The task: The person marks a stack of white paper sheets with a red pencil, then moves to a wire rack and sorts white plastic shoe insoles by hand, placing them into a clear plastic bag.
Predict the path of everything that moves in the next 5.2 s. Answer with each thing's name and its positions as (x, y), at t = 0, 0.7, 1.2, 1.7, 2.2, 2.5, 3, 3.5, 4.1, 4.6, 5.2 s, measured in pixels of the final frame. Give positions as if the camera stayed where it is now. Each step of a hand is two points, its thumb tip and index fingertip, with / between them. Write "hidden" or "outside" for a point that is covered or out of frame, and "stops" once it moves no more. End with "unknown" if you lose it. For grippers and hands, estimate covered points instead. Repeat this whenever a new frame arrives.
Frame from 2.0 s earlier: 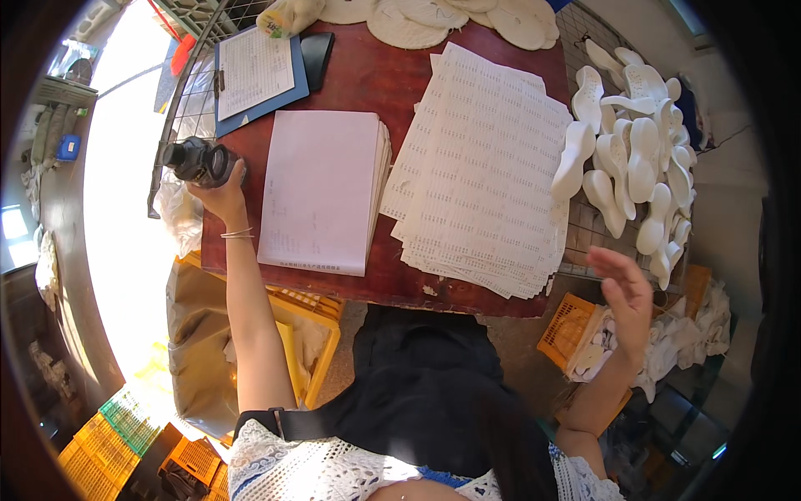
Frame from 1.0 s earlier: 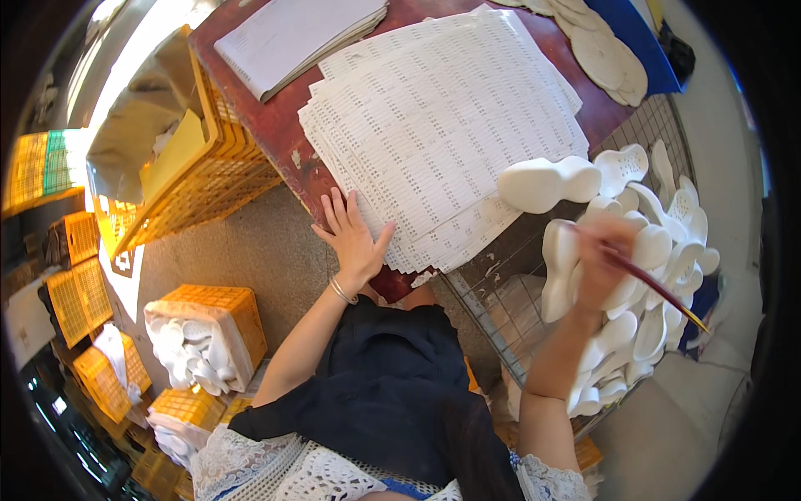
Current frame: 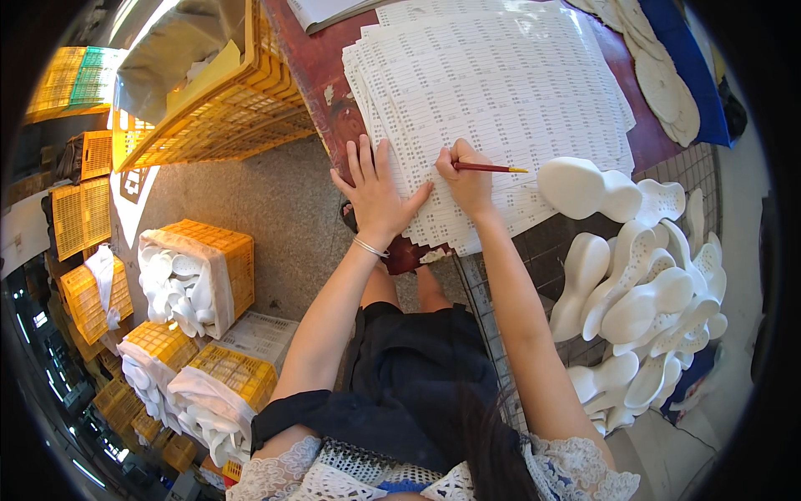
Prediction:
red pencil with gold end: (484, 168) (515, 154) (511, 153) (511, 153) (533, 151) (532, 151) (534, 149) (554, 151) (555, 147) (557, 146) (595, 223)
white plastic shoe insole: (589, 190) (589, 190) (589, 190) (589, 190) (589, 190) (589, 190) (589, 190) (589, 190) (589, 190) (589, 190) (600, 211)
right hand: (440, 149)/(454, 166) (473, 137)/(480, 156) (469, 142)/(481, 158) (470, 142)/(483, 159) (496, 134)/(504, 153) (496, 134)/(506, 153) (497, 134)/(508, 152) (521, 128)/(527, 147) (519, 130)/(528, 148) (522, 128)/(529, 146) (571, 179)/(582, 181)

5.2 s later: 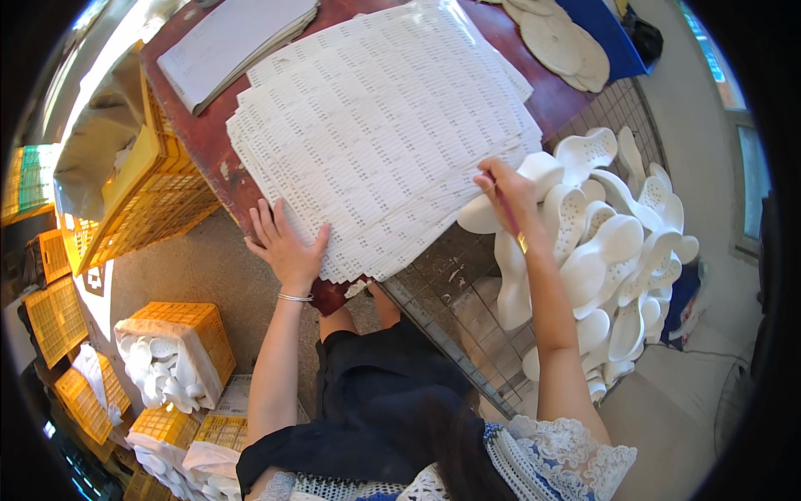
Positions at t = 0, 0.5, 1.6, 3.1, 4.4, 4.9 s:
red pencil with gold end: (506, 208) (656, 255) (464, 135) (485, 123) (502, 117) (518, 112)
white plastic shoe insole: (511, 193) (687, 204) (643, 136) stops
right hand: (466, 174)/(480, 171) (666, 192)/(656, 187) (426, 126)/(435, 144) (449, 115)/(454, 132) (468, 109)/(470, 123) (489, 100)/(488, 115)

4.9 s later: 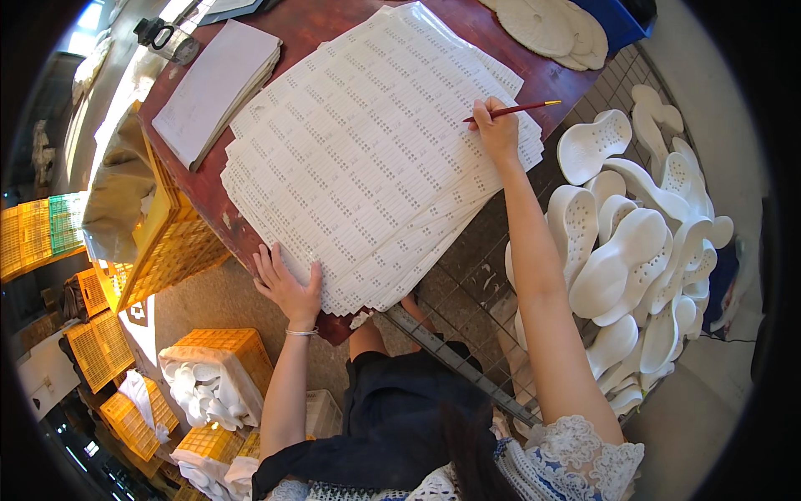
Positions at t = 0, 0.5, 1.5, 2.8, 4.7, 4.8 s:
red pencil with gold end: (511, 110) (512, 109) (525, 103) (536, 100) (393, 259) (394, 256)
right hand: (476, 103)/(479, 120) (475, 104)/(480, 121) (493, 95)/(493, 111) (506, 87)/(506, 101) (352, 253)/(368, 260) (354, 251)/(369, 260)

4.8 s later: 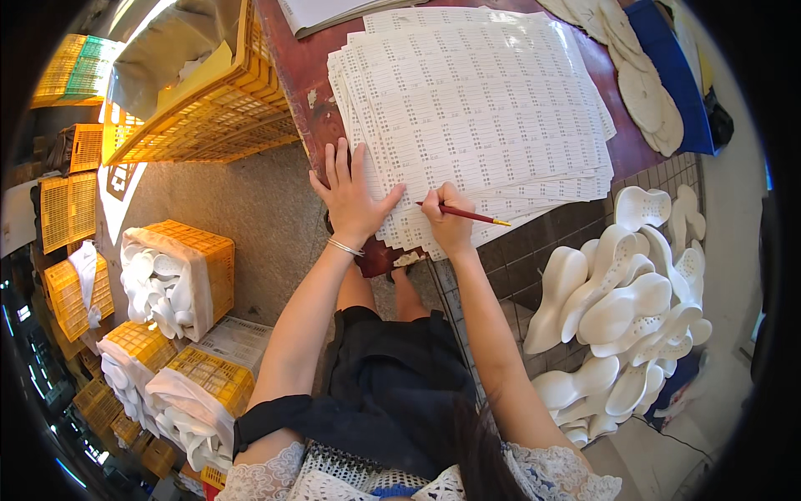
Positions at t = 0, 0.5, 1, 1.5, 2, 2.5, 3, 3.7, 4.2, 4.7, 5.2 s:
red pencil with gold end: (463, 213) (466, 213) (494, 205) (495, 204) (492, 205) (514, 203) (516, 203) (537, 199) (539, 199) (539, 199) (557, 194)
right hand: (427, 191)/(436, 206) (430, 190)/(438, 206) (460, 182)/(465, 199) (458, 182)/(465, 200) (461, 181)/(466, 198) (482, 178)/(486, 197) (483, 178)/(487, 195) (509, 173)/(508, 190) (508, 173)/(507, 189) (511, 173)/(510, 190) (530, 170)/(527, 186)

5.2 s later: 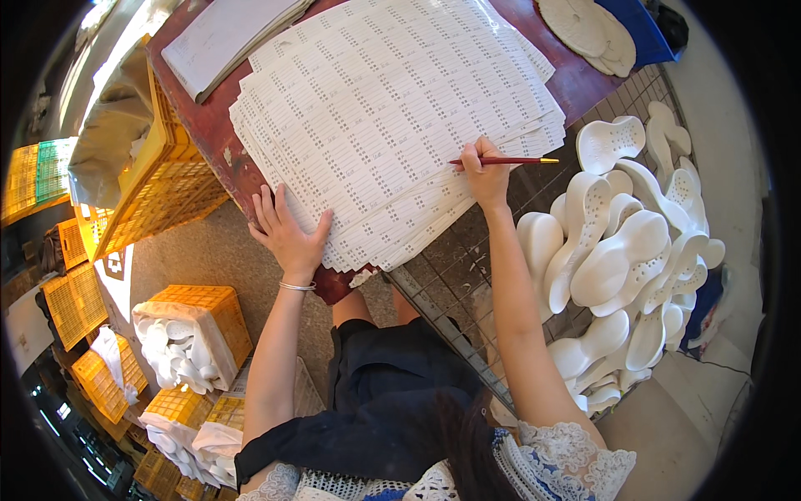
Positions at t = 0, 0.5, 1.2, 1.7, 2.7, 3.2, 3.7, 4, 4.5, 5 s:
red pencil with gold end: (503, 160) (505, 160) (507, 158) (523, 151) (544, 142) (538, 140) (542, 141) (548, 134) (555, 131) (556, 132)
right hand: (465, 144)/(468, 162) (469, 143)/(471, 160) (475, 140)/(478, 158) (490, 133)/(492, 150) (507, 123)/(507, 141) (507, 122)/(509, 140) (509, 123)/(510, 138) (518, 118)/(519, 134) (527, 114)/(526, 129) (530, 113)/(528, 128)

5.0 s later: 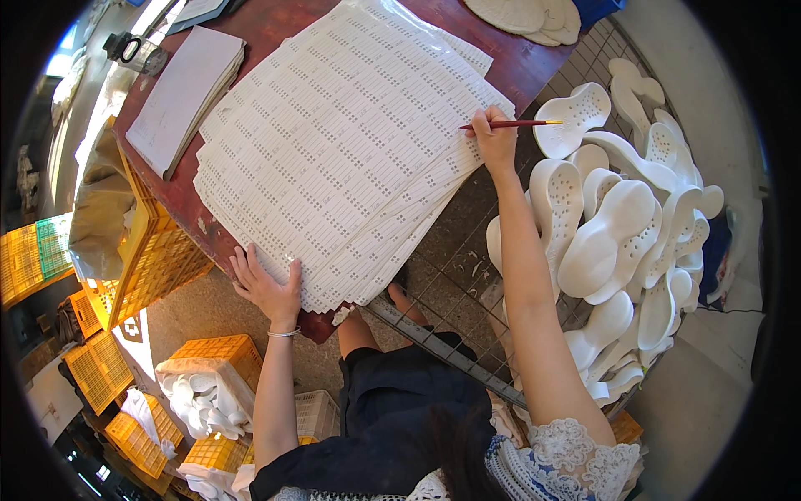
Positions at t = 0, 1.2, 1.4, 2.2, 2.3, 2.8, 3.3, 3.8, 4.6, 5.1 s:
red pencil with gold end: (509, 124) (526, 113) (529, 114) (493, 148) (438, 179) (515, 131) (507, 114) (511, 109) hidden hidden
large white printed label sheet: (348, 139) (348, 139) (348, 139) (348, 139) (341, 130) (328, 131) stops
left hand: (297, 261)/(248, 246) (297, 262)/(248, 246) (297, 263)/(248, 246) (299, 266)/(244, 247) (299, 266)/(242, 248) (289, 264)/(248, 246) (289, 263)/(249, 247) (290, 262)/(249, 245) (329, 303)/(296, 277) (224, 377)/(222, 370)
right hand: (477, 112)/(479, 129) (494, 102)/(492, 116) (494, 102)/(492, 114) (469, 109)/(469, 105) (412, 144)/(413, 132) (475, 102)/(478, 114) (470, 105)/(480, 121) (478, 105)/(484, 120) unknown

